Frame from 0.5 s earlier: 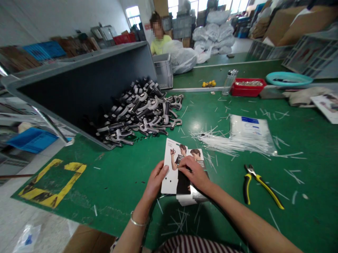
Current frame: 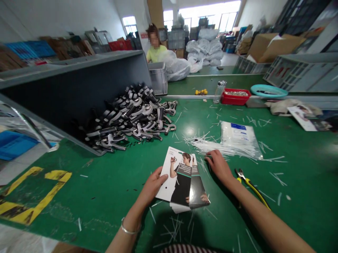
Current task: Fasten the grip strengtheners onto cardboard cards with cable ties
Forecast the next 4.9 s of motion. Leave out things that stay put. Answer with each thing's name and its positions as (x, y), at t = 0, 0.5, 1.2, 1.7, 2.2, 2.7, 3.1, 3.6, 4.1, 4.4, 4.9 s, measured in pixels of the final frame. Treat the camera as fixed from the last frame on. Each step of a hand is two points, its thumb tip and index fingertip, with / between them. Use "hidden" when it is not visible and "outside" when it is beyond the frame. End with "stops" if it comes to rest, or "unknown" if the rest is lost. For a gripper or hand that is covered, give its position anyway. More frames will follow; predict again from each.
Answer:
printed cardboard card: (175, 177) (175, 174) (183, 177) (182, 177) (182, 177) (187, 181) (190, 183) (186, 180) (187, 184) (187, 186) (175, 168)
white cable tie: (207, 154) (209, 146) (192, 147) (181, 154) (177, 156) (177, 157) (177, 164) (174, 163) (174, 170) (173, 174) (173, 180)
left hand: (170, 175)/(169, 168) (159, 174)/(159, 167) (164, 165)/(166, 163) (168, 164)/(169, 162) (163, 156)/(169, 160) (173, 174)/(173, 169) (165, 181)/(166, 181) (166, 177)/(170, 176) (171, 175)/(174, 173) (166, 171)/(168, 168) (165, 177)/(163, 175)
right hand: (206, 158)/(205, 157) (209, 144)/(209, 147) (191, 147)/(190, 149) (181, 152)/(181, 153) (174, 160)/(173, 162) (176, 161)/(177, 164) (177, 164)/(176, 166) (174, 162)/(176, 162) (175, 171)/(175, 169) (174, 174)/(175, 174) (181, 136)/(178, 137)

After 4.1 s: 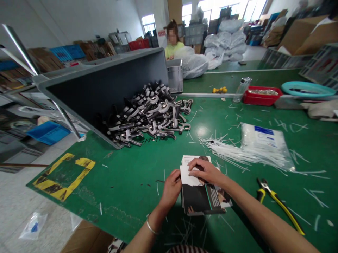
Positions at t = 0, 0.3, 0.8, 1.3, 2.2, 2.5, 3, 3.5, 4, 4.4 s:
printed cardboard card: (203, 188) (203, 190) (190, 169) (194, 172) stops
gray and black grip strengthener: (184, 127) (184, 127) (184, 127) (191, 126) (192, 166) (193, 171) (195, 173) (195, 173) (195, 173) (195, 168)
white cable tie: (189, 171) (189, 175) (187, 181) (195, 188) (195, 188) hidden hidden hidden hidden hidden
left hand: (186, 176)/(189, 174) (182, 171)/(183, 168) (180, 178)/(177, 174) (174, 181)/(174, 174) (183, 169)/(184, 165) (184, 166)/(187, 163) (195, 169)/(196, 170) (194, 168)/(195, 168) (194, 169)/(195, 170) (199, 178)/(200, 180)
right hand: (191, 173)/(190, 170) (190, 176)/(190, 176) (198, 137)/(194, 137) (193, 127)/(195, 126) (196, 165)/(193, 162) (201, 178)/(198, 173) (196, 170)/(197, 173) (195, 175)/(198, 179) (196, 170)/(195, 173) (197, 168)/(193, 161)

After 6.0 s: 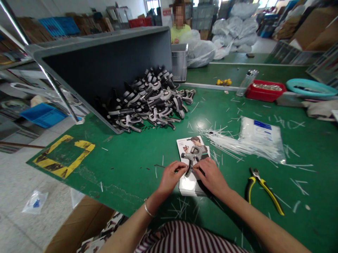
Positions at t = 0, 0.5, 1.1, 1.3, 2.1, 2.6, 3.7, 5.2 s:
printed cardboard card: (193, 163) (193, 162) (194, 162) (194, 161) (194, 161) (195, 160) (186, 160) (186, 155)
gray and black grip strengthener: (194, 157) (195, 156) (195, 156) (195, 156) (195, 155) (196, 154) (185, 158) (187, 153)
yellow-handled cutting pliers: (259, 183) (259, 183) (259, 183) (259, 183) (259, 183) (259, 183) (258, 187) (201, 159)
left hand: (186, 169)/(188, 168) (189, 169)/(191, 169) (189, 169)/(191, 169) (190, 169)/(193, 170) (191, 170)/(191, 173) (192, 177)/(190, 167) (174, 164)/(171, 158) (182, 157)/(179, 153)
right hand: (194, 169)/(194, 170) (196, 168)/(198, 172) (194, 168)/(197, 171) (194, 168)/(197, 171) (193, 169)/(194, 171) (194, 169)/(193, 170) (272, 197)/(252, 185) (207, 163)/(201, 155)

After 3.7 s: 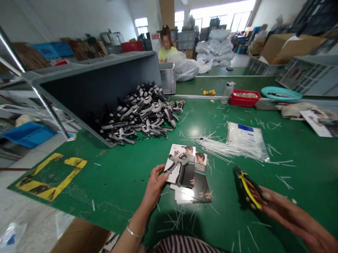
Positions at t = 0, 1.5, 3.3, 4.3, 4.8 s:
printed cardboard card: (180, 167) (180, 162) (85, 181) stops
printed cardboard card: (198, 181) (198, 181) (198, 181) (177, 167) (166, 165)
gray and black grip strengthener: (179, 164) (181, 160) (84, 178) stops
yellow-handled cutting pliers: (247, 186) (193, 165) (236, 183) stops
white cable tie: hidden hidden (218, 154) (202, 154) (186, 160)
left hand: (168, 172)/(165, 166) (174, 164)/(172, 160) (141, 165)/(142, 163) (171, 171)/(169, 170) (169, 166)/(171, 162)
right hand: (259, 194)/(242, 185) (199, 167)/(193, 161) (221, 157)/(220, 158) (202, 149)/(203, 152) (187, 159)/(187, 160)

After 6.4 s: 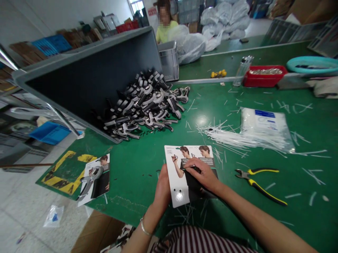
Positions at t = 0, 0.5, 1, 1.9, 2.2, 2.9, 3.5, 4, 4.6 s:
printed cardboard card: (183, 175) (183, 175) (185, 173) (194, 170) (199, 173) (201, 174) (201, 174) (201, 175) (201, 183)
white cable tie: hidden hidden hidden (226, 137) (210, 153) (200, 153) (194, 154) (188, 158) (185, 169)
left hand: (182, 176)/(182, 166) (180, 176)/(179, 170) (181, 175)/(179, 165) (176, 158)/(176, 156) (183, 155)/(184, 154) (185, 154)/(188, 151) (177, 178)/(183, 178) (184, 166)/(190, 167) (188, 176)/(181, 161)
right hand: (188, 168)/(185, 169) (189, 172)/(185, 171) (191, 170)/(189, 172) (225, 136)/(225, 138) (201, 152)/(200, 151) (195, 156)/(194, 157) (193, 156)/(193, 157) (191, 158)/(188, 157) (187, 172)/(185, 167)

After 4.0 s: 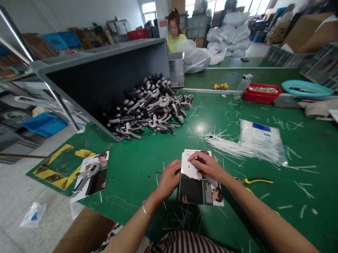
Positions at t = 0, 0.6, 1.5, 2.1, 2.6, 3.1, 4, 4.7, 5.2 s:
printed cardboard card: (200, 179) (200, 187) (197, 176) (201, 169) stops
gray and black grip strengthener: hidden hidden (177, 111) (178, 112) (197, 123) (199, 160) (202, 162) (201, 161) hidden
white cable tie: (191, 161) (188, 170) (184, 167) (201, 181) (205, 177) stops
left hand: (186, 169)/(191, 170) (189, 179)/(183, 164) (179, 161)/(177, 157) (187, 176)/(184, 174) (178, 161)/(177, 161) (192, 164)/(194, 159) (199, 158)/(200, 158) (196, 154)/(198, 152) (186, 155)/(190, 154)
right hand: (193, 161)/(190, 161) (189, 174)/(187, 169) (195, 167)/(193, 167) (181, 117)/(183, 114) (201, 129)/(198, 123) (208, 164)/(199, 160) (201, 160)/(201, 163) (204, 167)/(202, 155) unknown

